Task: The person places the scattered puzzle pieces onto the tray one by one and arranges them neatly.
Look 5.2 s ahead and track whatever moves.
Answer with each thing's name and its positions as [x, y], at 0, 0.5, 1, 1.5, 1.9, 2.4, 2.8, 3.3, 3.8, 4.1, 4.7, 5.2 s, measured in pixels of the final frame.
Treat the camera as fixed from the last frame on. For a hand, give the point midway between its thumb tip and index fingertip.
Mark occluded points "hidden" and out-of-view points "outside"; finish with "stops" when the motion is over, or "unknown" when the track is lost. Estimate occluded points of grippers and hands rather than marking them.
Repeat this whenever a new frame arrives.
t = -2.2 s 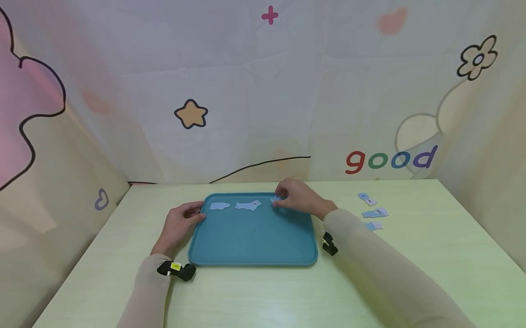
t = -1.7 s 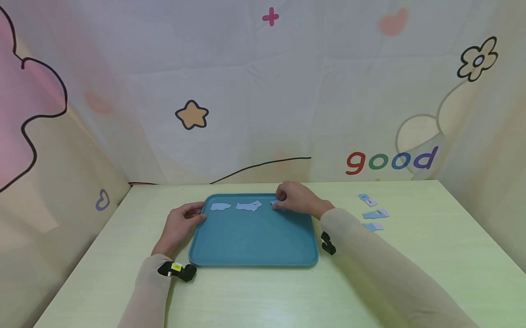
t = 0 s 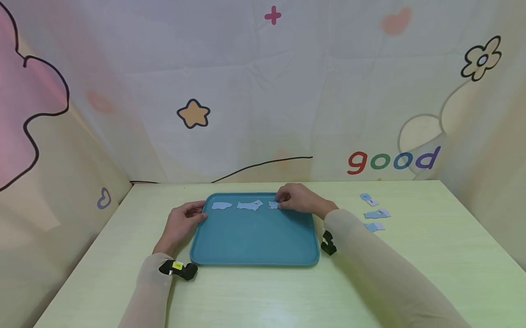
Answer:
right hand: [279, 201] [285, 193] [305, 191] [324, 191] [330, 195] [335, 203] [336, 209] [335, 214] stops

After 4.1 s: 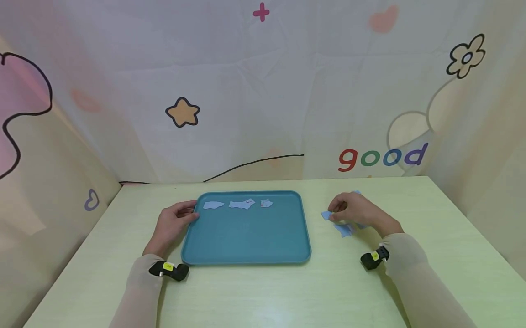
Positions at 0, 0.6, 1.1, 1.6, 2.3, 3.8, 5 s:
small square light blue puzzle piece: [327, 215] [327, 215] [326, 214] [325, 212] [321, 207] [291, 198] [283, 199]
right hand: [328, 211] [328, 212] [328, 212] [327, 210] [322, 206] [294, 197] [287, 198]

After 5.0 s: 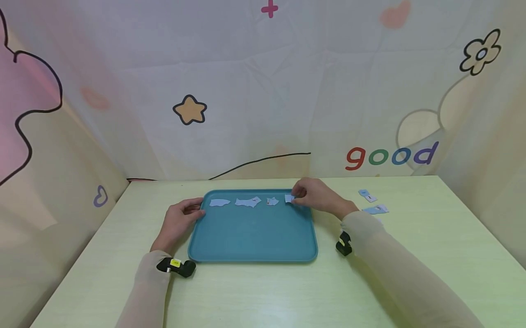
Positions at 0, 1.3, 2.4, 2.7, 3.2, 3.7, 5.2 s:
right hand: [293, 197] [293, 198] [314, 201] [321, 204] [335, 209] [348, 217] [347, 225]

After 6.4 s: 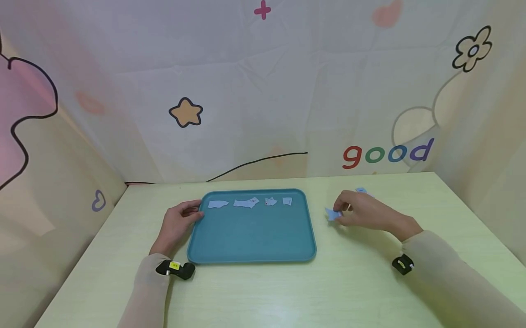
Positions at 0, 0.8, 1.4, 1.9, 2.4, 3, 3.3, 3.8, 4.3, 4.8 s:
wide light blue puzzle piece with pointed corners: [334, 215] [307, 209] [287, 205] [269, 204] [253, 204] [238, 207] [229, 210] [222, 213] [220, 216] [218, 214]
right hand: [333, 212] [308, 208] [290, 205] [273, 203] [258, 203] [244, 207] [235, 209] [228, 211] stops

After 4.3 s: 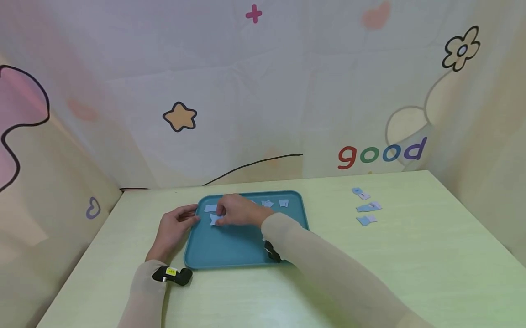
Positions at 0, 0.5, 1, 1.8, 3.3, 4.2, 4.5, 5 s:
right hand: [223, 216] [222, 215] [220, 216] [233, 209] [307, 196] [346, 188] [351, 190] [359, 194]

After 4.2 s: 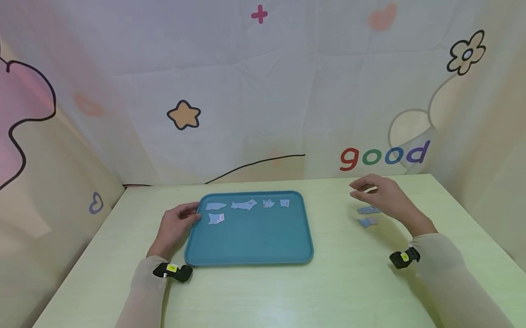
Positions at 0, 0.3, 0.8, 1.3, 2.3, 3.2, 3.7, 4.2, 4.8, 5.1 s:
long narrow light blue puzzle piece: [369, 210] [369, 210] [369, 210] [367, 210] [366, 210] [364, 208] [364, 205] [362, 202] [355, 199] [349, 200]
right hand: [348, 189] [352, 192] [360, 196] [367, 201] [370, 207] [368, 208] [368, 206] [366, 203] [358, 201] [353, 201]

